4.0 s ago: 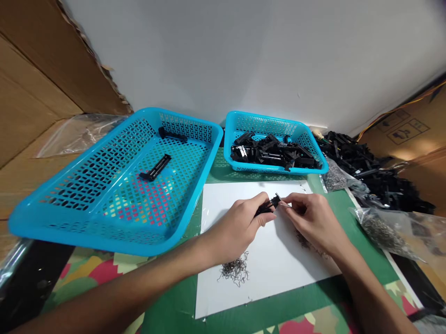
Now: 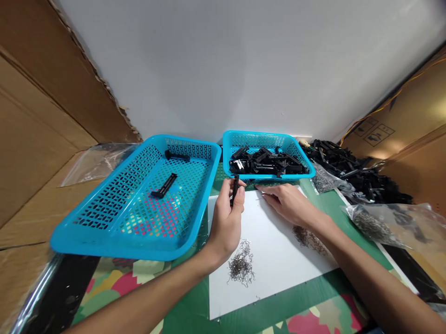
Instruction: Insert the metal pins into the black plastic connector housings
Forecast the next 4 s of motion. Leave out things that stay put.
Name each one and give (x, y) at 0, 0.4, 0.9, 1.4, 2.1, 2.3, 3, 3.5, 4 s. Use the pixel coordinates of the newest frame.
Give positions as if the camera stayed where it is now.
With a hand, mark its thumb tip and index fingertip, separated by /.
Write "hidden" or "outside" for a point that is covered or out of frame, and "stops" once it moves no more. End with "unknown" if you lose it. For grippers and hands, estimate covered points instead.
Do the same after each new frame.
black plastic connector housing: (234, 190) (236, 191) (256, 200) (259, 199) (258, 200) (257, 200) (259, 202) (259, 202) (264, 208)
thin metal pin tool: (265, 194) (267, 196) hidden hidden (286, 221) (285, 224) (282, 235) (286, 230) (283, 204)
left hand: (245, 187)/(245, 188) (246, 187)/(246, 191) (266, 201)/(269, 203) (271, 201)/(269, 209) (269, 198)/(268, 209) (268, 197)/(268, 209) (271, 202)/(265, 215) (270, 204)/(265, 215) (276, 210)/(278, 203)
right hand: (267, 194)/(256, 190) (267, 193)/(258, 193) (276, 205)/(275, 206) (270, 203)/(268, 197) (277, 203)/(267, 202) (276, 205)/(266, 202) (274, 213)/(266, 211) (274, 210)/(270, 212) (286, 200)/(289, 211)

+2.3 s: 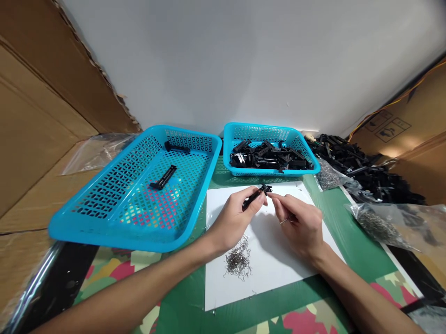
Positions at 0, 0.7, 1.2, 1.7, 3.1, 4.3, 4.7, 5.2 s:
black plastic connector housing: (256, 196) (258, 198) (258, 197) (263, 203) (264, 205) (264, 204) (264, 202) (261, 203)
thin metal pin tool: (284, 221) (280, 232) (285, 227) (283, 200) (286, 217) hidden hidden hidden
left hand: (267, 193)/(267, 205) (270, 198)/(264, 211) (269, 200)/(263, 211) (275, 207)/(278, 199) (275, 208)/(265, 222) (275, 207)/(265, 222) (275, 204)/(266, 219) (274, 203)/(272, 214)
right hand: (276, 201)/(265, 198) (273, 210)/(265, 207) (274, 206)/(269, 208) (286, 196)/(289, 208) (286, 211)/(282, 212) (277, 191)/(284, 197) (281, 188)/(282, 193) (278, 202)/(275, 207)

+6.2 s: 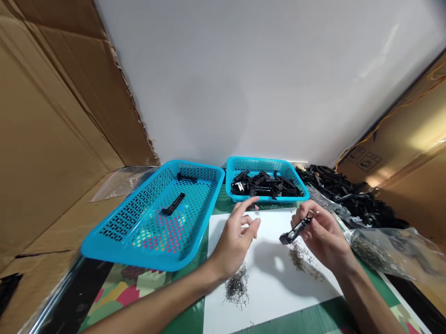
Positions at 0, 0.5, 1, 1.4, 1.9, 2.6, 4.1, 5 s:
black plastic connector housing: (296, 230) (279, 229) (258, 217) (251, 218) (255, 216) (258, 215) (270, 227) (276, 234)
thin metal pin tool: hidden hidden hidden (255, 263) (268, 246) hidden (286, 266) (294, 244)
left hand: (261, 217)/(259, 198) (252, 210)/(245, 181) (265, 220)/(267, 215) (261, 214)/(266, 223) (266, 223)/(267, 229) (267, 223)/(269, 230) (276, 246)/(277, 220) (277, 241)/(275, 227)
right hand: (313, 222)/(304, 220) (293, 227)/(289, 223) (279, 221)/(279, 214) (254, 264)/(250, 266) (268, 245)/(267, 249) (270, 227)/(272, 233) (282, 242)/(274, 246) (289, 232)/(279, 237)

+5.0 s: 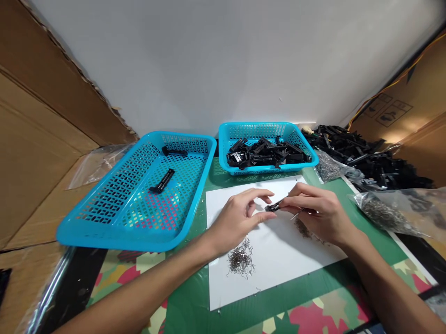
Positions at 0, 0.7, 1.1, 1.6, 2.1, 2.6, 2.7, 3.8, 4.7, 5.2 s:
black plastic connector housing: (276, 206) (276, 209) (271, 210) (267, 209) (264, 192) (266, 189) (270, 191) (265, 199) (269, 207) (268, 209)
thin metal pin tool: (296, 215) hidden hidden (283, 192) hidden hidden hidden hidden (292, 193) (287, 194)
left hand: (277, 214)/(275, 199) (269, 216)/(273, 208) (270, 216)/(273, 210) (269, 213)/(271, 211) (269, 197)/(259, 199) (267, 201)/(267, 198) (270, 205)/(277, 202) (272, 204)/(266, 216) (277, 216)/(279, 206) (277, 216)/(278, 210)
right hand: (290, 203)/(279, 209) (290, 190)/(285, 192) (275, 197)/(275, 204) (272, 200)/(272, 209) (316, 190)/(313, 195) (307, 201)/(308, 204) (307, 201)/(307, 205) (272, 208)/(270, 207) (284, 205)/(290, 209) (284, 201)/(291, 211)

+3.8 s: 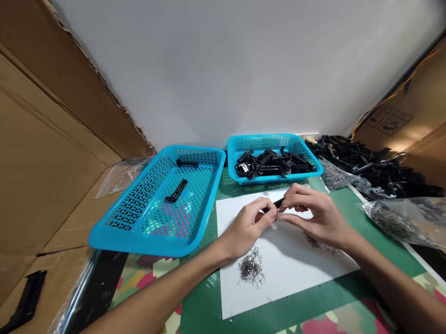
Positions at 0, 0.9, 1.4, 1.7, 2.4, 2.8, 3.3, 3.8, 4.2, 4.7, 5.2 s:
black plastic connector housing: (274, 206) (278, 214) (276, 216) (277, 216) (278, 216) (277, 217) (275, 216) (279, 211) (278, 169) hidden hidden
black plastic connector housing: (177, 191) (177, 191) (177, 191) (177, 191) (177, 191) (177, 191) (177, 191) (177, 191) (177, 191) (177, 191) (188, 183)
thin metal pin tool: hidden (300, 200) (295, 202) (293, 201) (300, 191) (298, 193) hidden hidden hidden hidden hidden
left hand: (280, 211)/(275, 222) (285, 223)/(287, 213) (286, 223)/(286, 218) (285, 223)/(286, 219) (283, 223)/(286, 218) (281, 222)/(286, 217) (277, 222)/(283, 218) (278, 220)/(278, 204) (262, 202)/(269, 202) (269, 214)/(273, 228) (269, 211)/(271, 227)
right hand: (280, 215)/(279, 214) (292, 212)/(298, 216) (292, 209)/(299, 218) (290, 209)/(292, 217) (290, 194)/(293, 202) (286, 197)/(290, 207) (282, 199)/(286, 208) (290, 207)/(276, 202) (275, 164)/(273, 168) (184, 189)/(171, 185) (185, 176)/(189, 183)

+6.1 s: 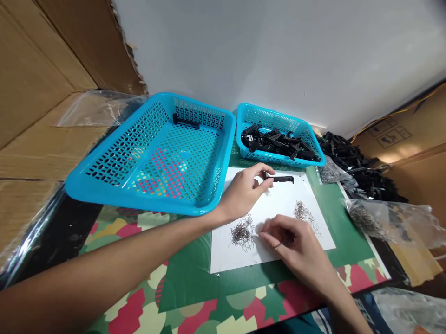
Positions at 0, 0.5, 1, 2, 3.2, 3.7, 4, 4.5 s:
black plastic connector housing: (277, 178) (276, 180) (273, 182) (270, 184) (283, 179) (278, 182) (273, 183) (271, 183)
thin metal pin tool: (277, 246) (265, 241) (270, 225) (287, 208) (288, 203) (289, 207) (294, 205) (310, 196)
left hand: (275, 180)/(276, 177) (278, 177)/(271, 176) (275, 185)/(278, 187) (286, 184)/(280, 193) (283, 174)/(275, 185) (279, 166)/(273, 182) (281, 170)/(273, 184) (279, 188)/(281, 182)
right hand: (262, 233)/(262, 239) (261, 240)/(263, 249) (277, 221)/(277, 229) (284, 194)/(277, 191) (283, 192)/(272, 180) (277, 184)/(269, 186) (279, 184)/(274, 184) (289, 183)/(287, 187)

